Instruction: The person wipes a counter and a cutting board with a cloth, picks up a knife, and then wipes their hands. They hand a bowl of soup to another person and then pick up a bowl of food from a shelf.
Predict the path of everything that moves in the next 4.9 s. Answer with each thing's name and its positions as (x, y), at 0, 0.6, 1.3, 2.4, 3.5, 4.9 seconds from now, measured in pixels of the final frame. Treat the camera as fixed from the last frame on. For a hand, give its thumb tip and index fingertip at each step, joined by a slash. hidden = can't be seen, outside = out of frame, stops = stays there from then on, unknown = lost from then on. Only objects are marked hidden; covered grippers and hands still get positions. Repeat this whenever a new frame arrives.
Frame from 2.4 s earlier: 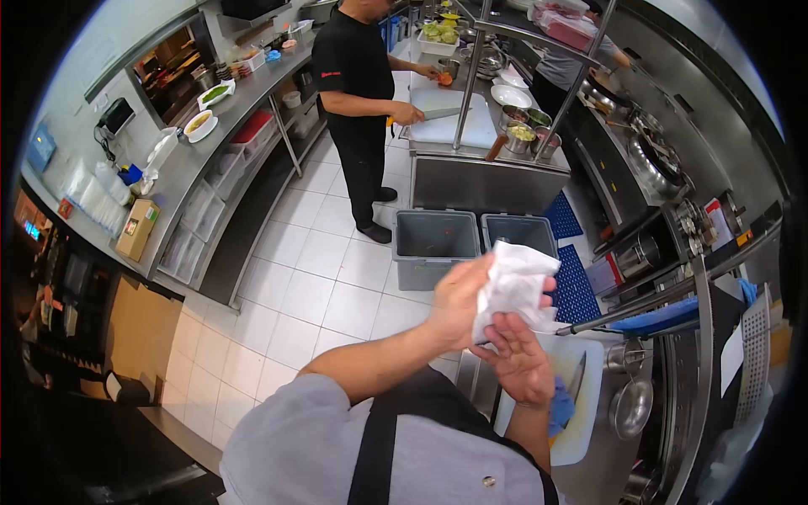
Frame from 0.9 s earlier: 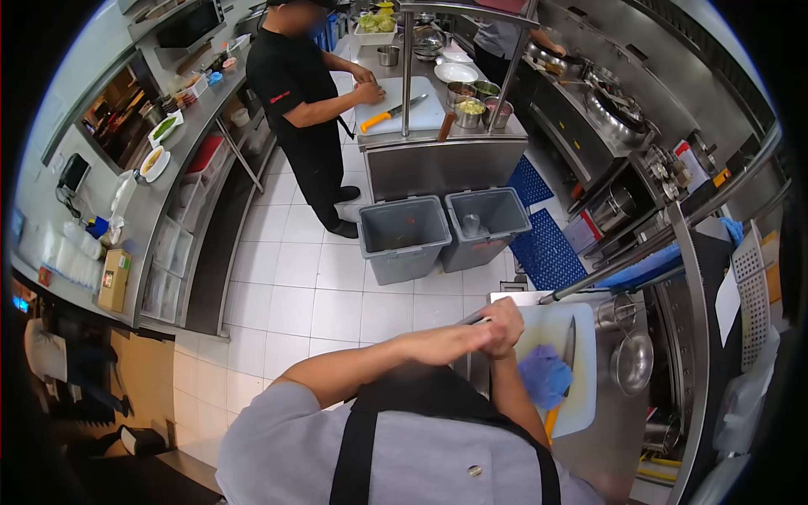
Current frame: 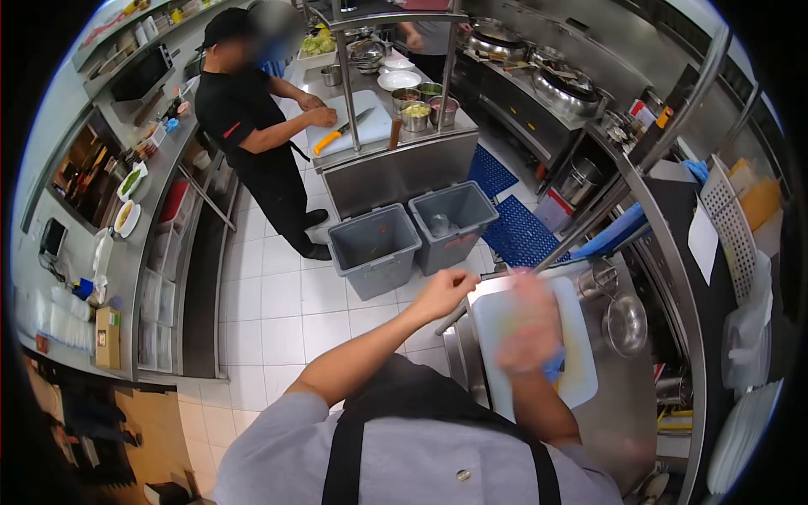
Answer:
left hand: (475, 269)/(482, 280) (450, 272)/(457, 278) (515, 322)/(525, 313) (440, 305)/(435, 304) (421, 306)/(442, 314) (351, 246)/(349, 250)
right hand: (500, 326)/(484, 299) (433, 291)/(427, 281) (434, 296)/(413, 308) (384, 335)/(383, 322) (428, 331)/(430, 309) (476, 260)/(479, 268)

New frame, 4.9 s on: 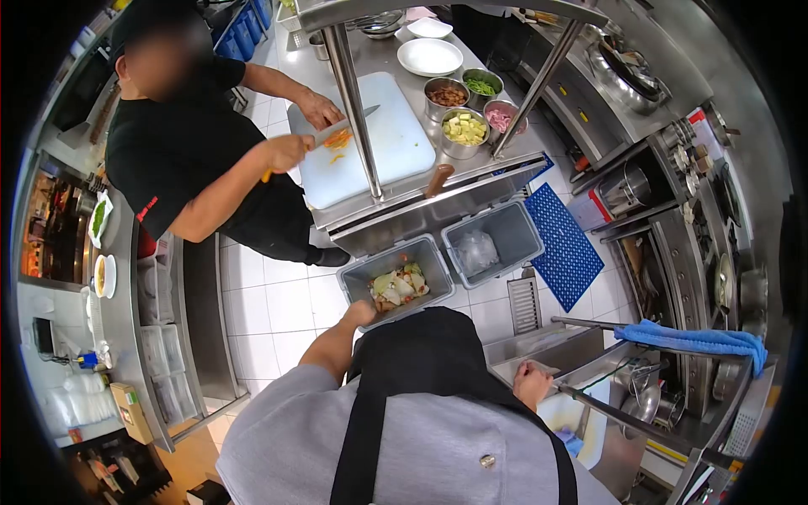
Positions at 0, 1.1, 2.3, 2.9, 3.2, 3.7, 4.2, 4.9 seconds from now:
left hand: (374, 307)/(372, 308) (372, 309)/(367, 310) (349, 428)/(350, 430) (342, 493)/(347, 492) outside outside outside unknown
right hand: (525, 361)/(525, 365) (526, 362)/(525, 369) (447, 363)/(454, 358) (352, 449)/(360, 440) (299, 469)/(302, 461) (272, 494)/(268, 485) (254, 450)/(256, 447) unknown

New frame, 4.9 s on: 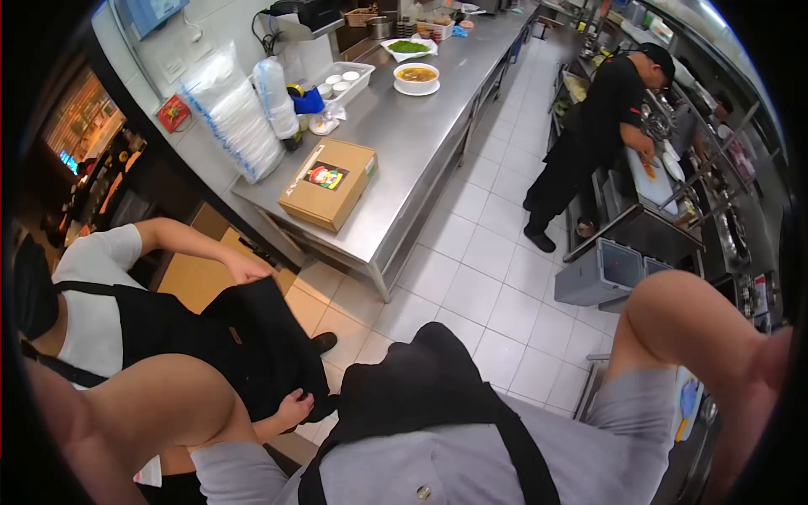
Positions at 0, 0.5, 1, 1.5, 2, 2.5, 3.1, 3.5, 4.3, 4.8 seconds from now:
white bowl of soup on a saucer: (417, 77) (417, 77) (417, 77) (417, 77) (417, 77) (415, 80) (421, 106) (422, 113) (365, 123) (300, 118)

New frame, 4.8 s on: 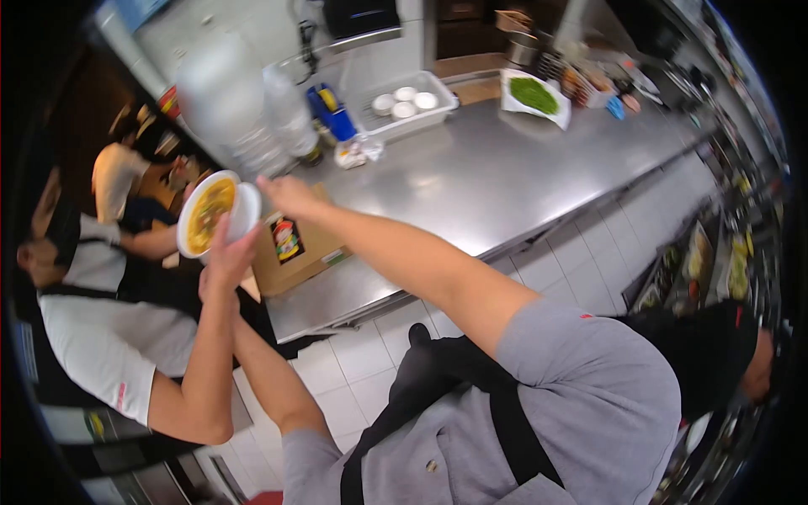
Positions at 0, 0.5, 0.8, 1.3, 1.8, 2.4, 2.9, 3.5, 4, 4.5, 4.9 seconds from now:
left hand: (217, 228)/(241, 222) (376, 252)/(384, 245) (517, 353)/(517, 354) (534, 504)/(533, 500) outside outside outside outside outside (440, 473)/(431, 475) (491, 500)/(488, 495)
right hand: (259, 175)/(270, 194) (455, 284)/(446, 299) (509, 374)/(502, 381) outside outside outside outside outside outside stops

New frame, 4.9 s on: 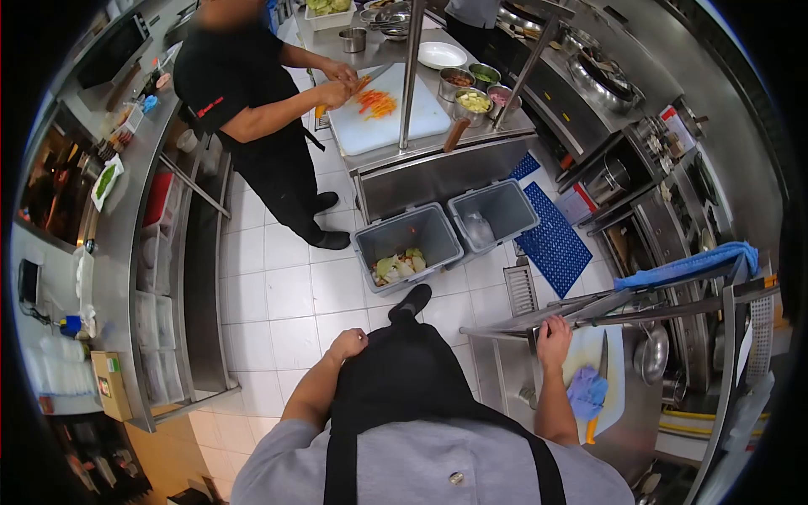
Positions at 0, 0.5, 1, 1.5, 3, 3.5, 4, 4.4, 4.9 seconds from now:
left hand: (364, 336)/(362, 336) (335, 361)/(332, 359) (352, 342)/(346, 345) (351, 345)/(345, 348) (352, 346)/(349, 349) stops

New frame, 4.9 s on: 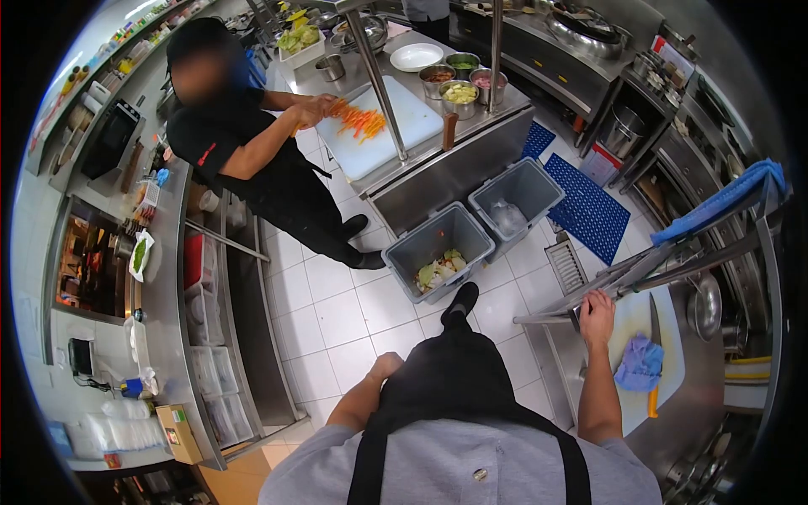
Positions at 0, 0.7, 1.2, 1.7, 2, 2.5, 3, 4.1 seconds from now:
left hand: (405, 361)/(400, 364) (269, 42)/(253, 39) (274, 39)/(251, 39) (279, 33)/(266, 34) (279, 36)/(263, 38) (244, 67)/(235, 58) (249, 85)/(256, 81) (168, 232)/(177, 216)

